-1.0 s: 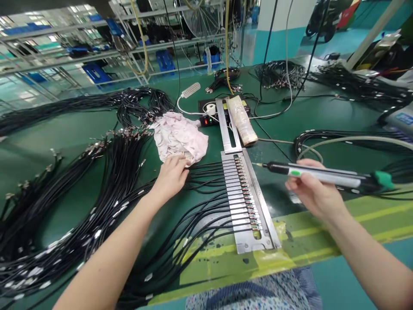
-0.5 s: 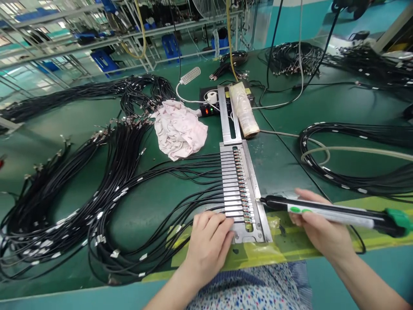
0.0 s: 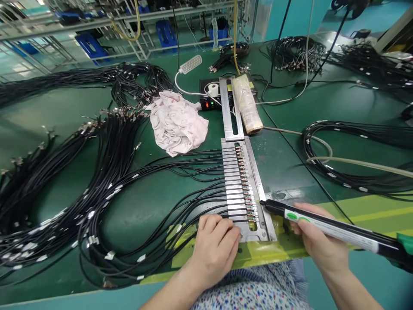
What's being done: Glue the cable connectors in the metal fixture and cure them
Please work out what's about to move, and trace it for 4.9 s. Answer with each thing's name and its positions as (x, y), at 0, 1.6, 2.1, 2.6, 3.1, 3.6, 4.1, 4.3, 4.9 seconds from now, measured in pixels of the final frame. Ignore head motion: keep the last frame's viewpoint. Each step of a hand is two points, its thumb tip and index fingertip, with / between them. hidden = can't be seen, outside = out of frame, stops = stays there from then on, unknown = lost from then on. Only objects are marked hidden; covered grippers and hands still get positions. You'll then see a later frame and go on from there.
glue dispenser syringe with green cap: hidden (336, 237) (335, 239) (341, 232) (356, 195) (335, 180) (279, 159) (273, 147) (266, 145)
left hand: (237, 234)/(241, 231) (237, 234)/(242, 231) (237, 233)/(242, 232) (237, 234)/(243, 232) (180, 175)/(186, 176) (188, 129)/(183, 122) (187, 130)/(182, 121) (184, 126)/(179, 121) (164, 90)/(160, 90)

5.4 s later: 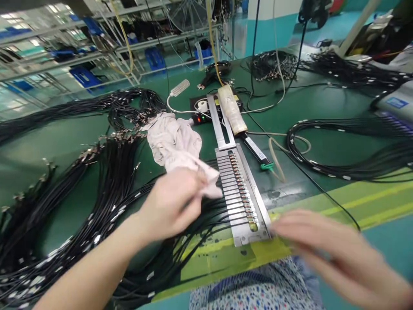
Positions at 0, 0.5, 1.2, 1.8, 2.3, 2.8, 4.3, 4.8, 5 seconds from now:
left hand: (193, 188)/(201, 189) (192, 219)/(192, 220) (234, 208)/(241, 207) (244, 201)/(245, 202) (241, 201)/(243, 202) (241, 201)/(245, 200) (244, 206)/(244, 203) (135, 151)/(108, 137) (185, 179)/(181, 175)
right hand: (299, 243)/(276, 224) (201, 218)/(198, 221) (274, 237)/(267, 227) (280, 234)/(275, 224) (282, 234)/(276, 225) (283, 235)/(278, 224) (285, 235)/(280, 224) (283, 234)/(278, 226) (281, 231)/(275, 223)

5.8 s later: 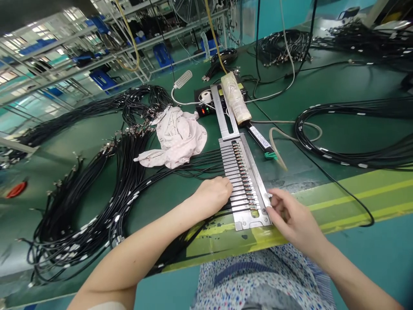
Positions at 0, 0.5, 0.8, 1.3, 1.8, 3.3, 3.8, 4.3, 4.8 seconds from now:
single black cable with metal connector: (227, 183) (213, 173) (205, 176) (187, 167) (187, 166) (198, 173) (199, 170) (177, 199) (170, 183)
left hand: (226, 193)/(226, 194) (213, 180)/(209, 182) (203, 177)/(200, 178) (172, 165)/(173, 166) (173, 166)/(178, 166) (196, 177)/(197, 179) (197, 174)/(198, 176) (164, 162)/(168, 165) (158, 156)/(150, 152)
right hand: (269, 208)/(266, 195) (261, 186)/(255, 178) (198, 154)/(196, 155) (177, 173)/(185, 178) (175, 172)/(182, 177) (177, 160)/(186, 165) (184, 157)/(186, 158) (198, 155)/(197, 150) (278, 196)/(268, 196)

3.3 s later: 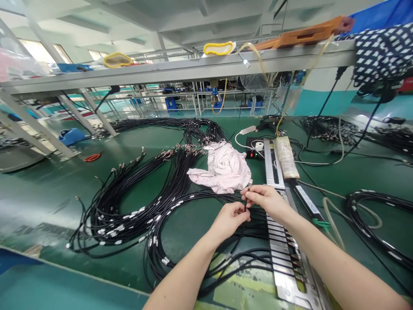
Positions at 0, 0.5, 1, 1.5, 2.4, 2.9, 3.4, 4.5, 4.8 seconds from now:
glue dispenser syringe with green cap: (307, 200) (307, 200) (307, 200) (307, 200) (307, 200) (307, 200) (308, 203) outside (411, 275)
single black cable with metal connector: (245, 210) (248, 208) (220, 227) (206, 206) (212, 208) stops
left hand: (251, 214)/(248, 215) (254, 211)/(249, 213) (233, 190)/(231, 192) (212, 179)/(207, 173) (265, 249)/(263, 253) (265, 246)/(261, 249) (257, 234)/(256, 240) outside/(398, 281) outside/(389, 264)
right hand: (245, 193)/(246, 199) (256, 194)/(249, 194) (265, 197)/(259, 190) (339, 276)/(323, 271) (337, 296)/(319, 282) (348, 298)/(328, 283) (313, 216)/(313, 212) (396, 280)/(381, 274) (392, 267)/(369, 237)

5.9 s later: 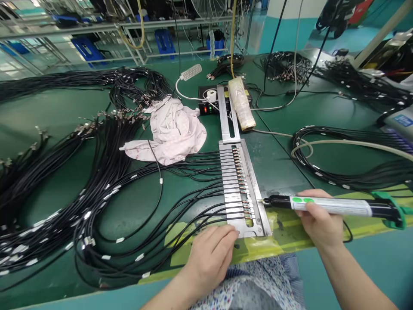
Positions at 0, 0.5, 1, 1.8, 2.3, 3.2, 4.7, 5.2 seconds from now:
glue dispenser syringe with green cap: (332, 207) (324, 209) (322, 207) (319, 206) (317, 205) (318, 205) hidden (322, 204)
right hand: (304, 200)/(300, 195) (289, 206)/(287, 197) stops

